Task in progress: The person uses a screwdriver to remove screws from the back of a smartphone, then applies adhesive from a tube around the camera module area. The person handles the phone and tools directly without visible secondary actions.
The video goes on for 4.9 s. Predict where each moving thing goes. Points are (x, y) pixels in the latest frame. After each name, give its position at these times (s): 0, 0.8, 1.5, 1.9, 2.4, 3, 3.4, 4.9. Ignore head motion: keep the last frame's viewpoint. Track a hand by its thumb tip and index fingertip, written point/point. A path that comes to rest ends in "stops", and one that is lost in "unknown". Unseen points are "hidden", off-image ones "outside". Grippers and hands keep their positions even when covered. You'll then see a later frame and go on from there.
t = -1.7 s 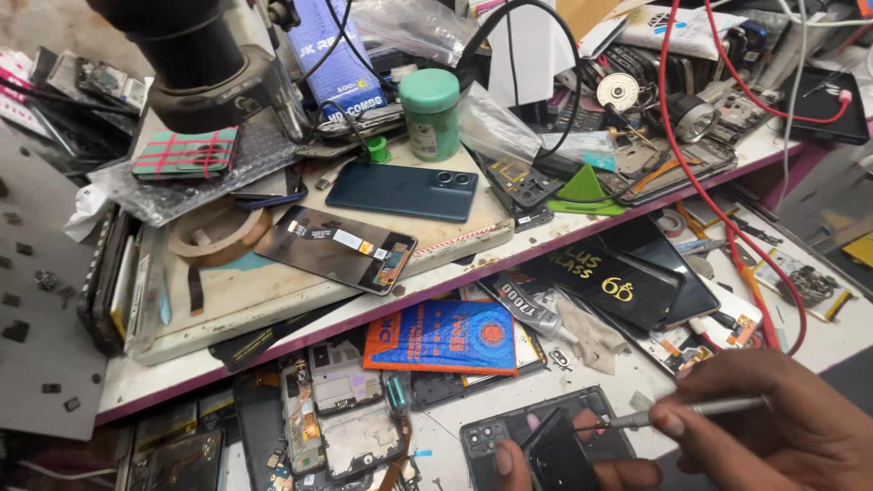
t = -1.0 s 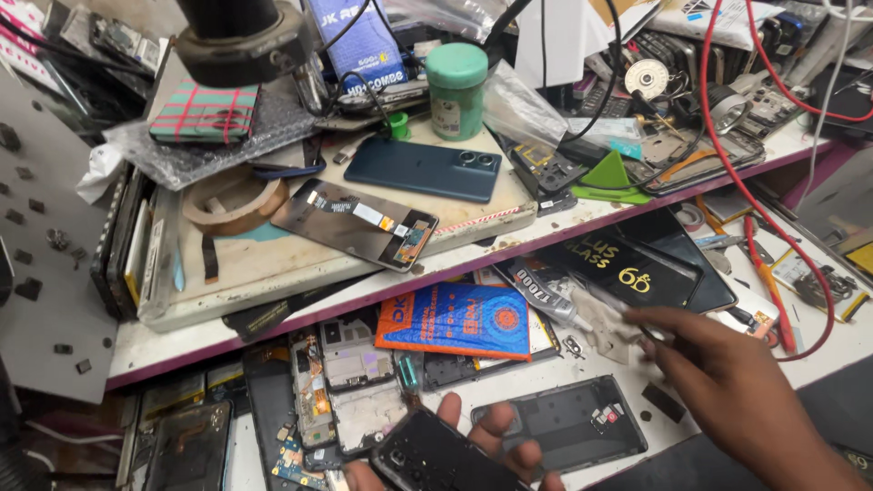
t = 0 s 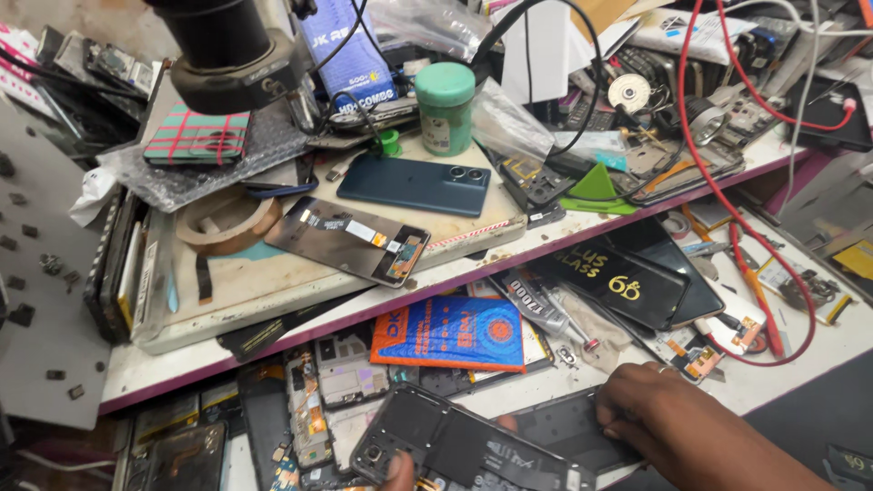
black smartphone without back cover: (464, 447) (543, 432) (547, 418) (533, 429) (506, 442) (522, 431) (538, 420) (524, 426)
small SIM tray: hidden (613, 430) (606, 428) (591, 438) (563, 440) (586, 442) (596, 445) (587, 449)
red and white SIM card: hidden hidden (601, 440) (590, 446) (564, 451) (586, 452) (600, 445) (607, 427)
left hand: (386, 441)/(445, 392) (617, 473)/(604, 460) (602, 447)/(592, 449) (587, 461)/(576, 459) (553, 468)/(543, 467) (580, 470)/(568, 460) (592, 451)/(582, 453) (576, 460)/(571, 459)
right hand: (609, 434)/(618, 429) (622, 430)/(617, 433) (614, 431)/(607, 437) (604, 443)/(606, 430) (587, 457)/(581, 444) (598, 456)/(597, 453) (617, 454)/(617, 443) (619, 421)/(608, 413)

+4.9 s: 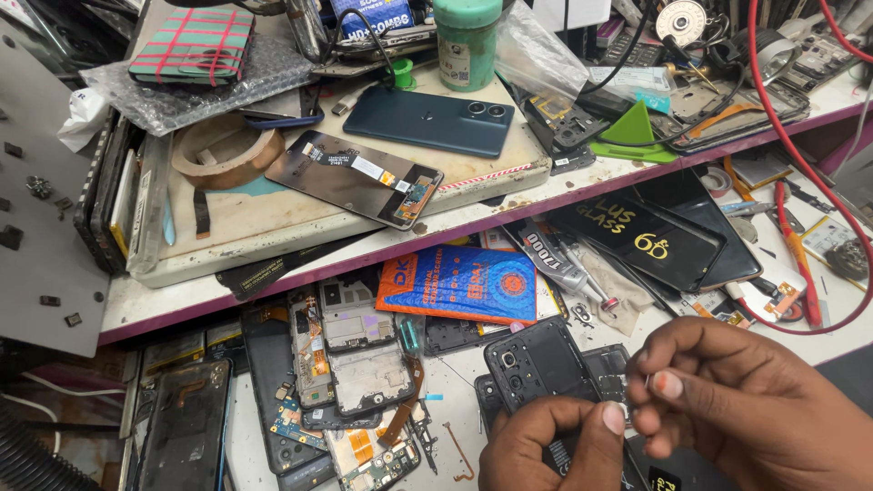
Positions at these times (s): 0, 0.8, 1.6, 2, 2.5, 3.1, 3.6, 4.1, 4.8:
black smartphone without back cover: (543, 375) (546, 374) (566, 387) (572, 378) (565, 386) (583, 368) (623, 365) (600, 373) (632, 368)
small SIM tray: (622, 406) (631, 416) (640, 429) (654, 430) (644, 432) (656, 401) (610, 395) (577, 400) (606, 416)
red and white SIM card: (644, 383) (634, 388) (636, 412) (656, 407) (642, 408) (658, 386) (610, 381) (576, 387) (606, 400)
left hand: (608, 418)/(600, 417) (623, 423)/(610, 429) (636, 439)/(624, 435) (648, 426)/(628, 435) (638, 431)/(621, 442) (643, 408)/(640, 416) (600, 406)/(596, 430) (559, 408)/(559, 424) (588, 413)/(587, 428)
right hand: (664, 376)/(649, 366) (661, 387)/(650, 378) (652, 413)/(640, 394) (669, 405)/(659, 381) (661, 407)/(643, 391) (686, 395)/(647, 364) (642, 418)/(645, 373) (653, 432)/(638, 389) (687, 432)/(670, 387)

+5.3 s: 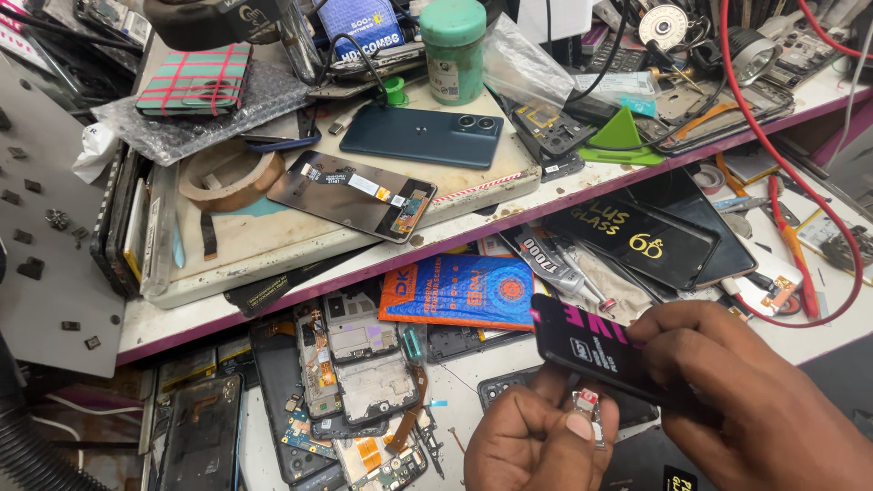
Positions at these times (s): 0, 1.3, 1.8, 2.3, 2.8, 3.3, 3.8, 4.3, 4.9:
black smartphone without back cover: (614, 357) (607, 358) (636, 341) (638, 370) (647, 366) (633, 366) (644, 354) (658, 350) (639, 338)
small SIM tray: (589, 415) (623, 433) (658, 418) (627, 398) (645, 399) (640, 402) (649, 405) (630, 403) (620, 403)
red and white SIM card: (588, 400) (619, 417) (652, 398) (638, 382) (651, 387) (637, 390) (647, 395) (630, 389) (619, 391)
left hand: (575, 412)/(573, 432) (609, 432)/(599, 450) (650, 412)/(639, 434) (622, 403)/(614, 412) (634, 405)/(632, 411) (633, 418)/(628, 421) (642, 418)/(635, 419) (617, 412)/(611, 410) (613, 406)/(607, 411)
right hand: (674, 410)/(662, 375) (629, 415)/(609, 392) (660, 387)/(656, 377) (654, 376)/(641, 381) (665, 379)/(652, 382) (654, 385)/(651, 389) (654, 391)/(664, 385) (669, 375)/(677, 278) (692, 377)/(641, 335)

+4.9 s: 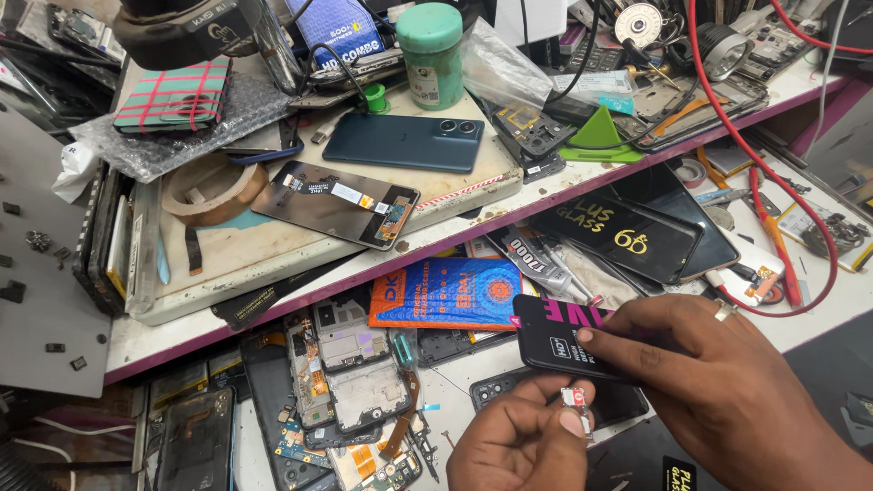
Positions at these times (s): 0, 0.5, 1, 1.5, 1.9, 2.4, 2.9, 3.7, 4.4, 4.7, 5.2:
black smartphone without back cover: (593, 344) (601, 347) (603, 351) (604, 361) (610, 358) (600, 372) (608, 366) (603, 371) (589, 409) (594, 401) (503, 403)
small SIM tray: (577, 408) (574, 412) (573, 414) (563, 421) (565, 418) (562, 430) (565, 414) hidden hidden hidden hidden
red and white SIM card: (576, 397) (571, 401) (570, 403) (560, 409) (562, 406) (559, 420) (564, 411) hidden hidden hidden hidden
T7000 adhesive tube: (533, 261) (533, 261) (533, 261) (533, 261) (533, 261) (533, 261) (533, 261) (533, 261) (533, 261) (560, 241) (554, 369)
small white tube cap: (580, 296) (580, 296) (580, 296) (580, 296) (580, 296) (580, 296) (580, 296) (580, 296) (580, 296) (584, 317) (591, 356)
left hand: (570, 412)/(565, 416) (567, 412)/(562, 421) (564, 415)/(564, 423) (551, 405)/(556, 420) (549, 400)/(554, 417) (549, 412)/(559, 430) (530, 393)/(545, 423) (561, 410)/(506, 368) (478, 388)/(534, 325) (474, 380)/(534, 333) (385, 395)/(447, 348)
right hand: (644, 380)/(593, 341) (653, 379)/(594, 350) (662, 384)/(594, 353) (662, 397)/(591, 365) (663, 399)/(598, 364) (658, 408)/(591, 377) (672, 408)/(603, 371) (670, 420)/(610, 389) (637, 313)/(647, 290) (625, 275)/(633, 266) (601, 349)/(596, 382)

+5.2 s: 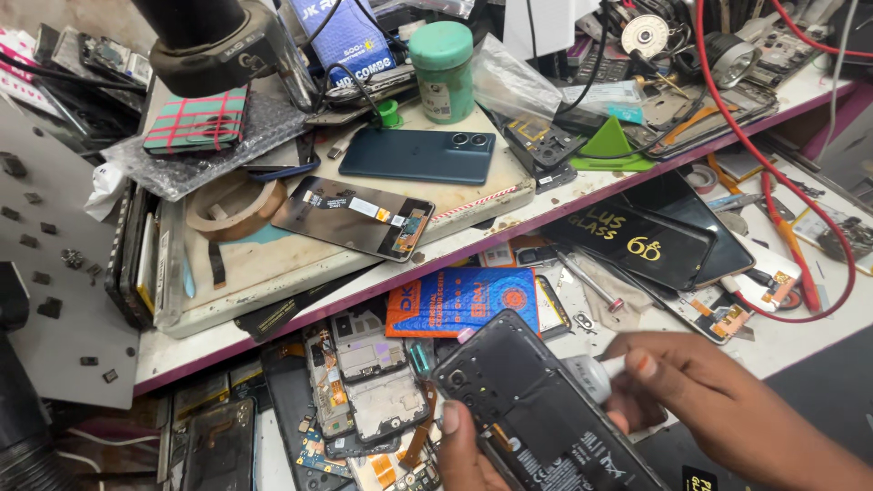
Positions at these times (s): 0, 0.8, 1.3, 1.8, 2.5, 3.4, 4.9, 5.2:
black smartphone without back cover: (535, 412) (544, 408) (624, 385) (676, 381) (693, 378) (682, 394) (648, 400) (636, 400)
T7000 adhesive tube: (580, 378) (575, 370) (648, 284) (820, 234) outside (831, 285) (804, 308) (790, 319)
small white tube cap: (615, 366) (674, 330) hidden hidden hidden hidden hidden hidden
left hand: (423, 405)/(478, 359) (463, 388)/(503, 333) (555, 361)/(598, 316) (594, 350)/(640, 315) (610, 348)/(658, 319) (606, 365)/(660, 338) (580, 367)/(638, 348) (565, 365)/(620, 345)
right hand: (628, 359)/(624, 391) (680, 344)/(678, 325) (710, 287)/(683, 318) (849, 267)/(773, 266) (821, 233)/(766, 261) (785, 261)/(744, 265) (759, 280)/(716, 285) (744, 289)/(704, 294)

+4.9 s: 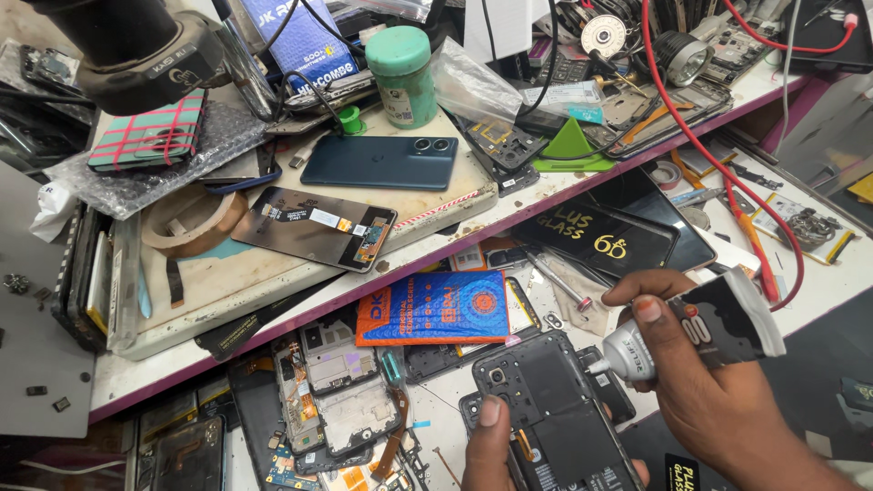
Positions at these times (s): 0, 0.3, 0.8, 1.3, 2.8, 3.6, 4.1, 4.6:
black smartphone without back cover: (552, 426) (538, 427) (517, 426) (495, 430) (456, 444) (447, 444) (425, 458) (393, 470)
T7000 adhesive tube: (692, 330) (679, 341) (659, 355) (644, 371) (605, 406) (606, 408) (593, 427) (576, 439)
left hand: (483, 396)/(550, 369) (465, 395)/(531, 368) (439, 396)/(508, 366) (418, 404)/(486, 360) (367, 417)/(427, 375) (348, 421)/(402, 370) (324, 436)/(386, 386) (291, 447)/(354, 393)
right hand: (648, 303)/(615, 306) (634, 313)/(604, 315) (613, 325)/(594, 327) (606, 342)/(583, 347) (572, 376)/(548, 370) (563, 372)/(545, 372) (550, 389)/(531, 389) (528, 402)/(522, 398)

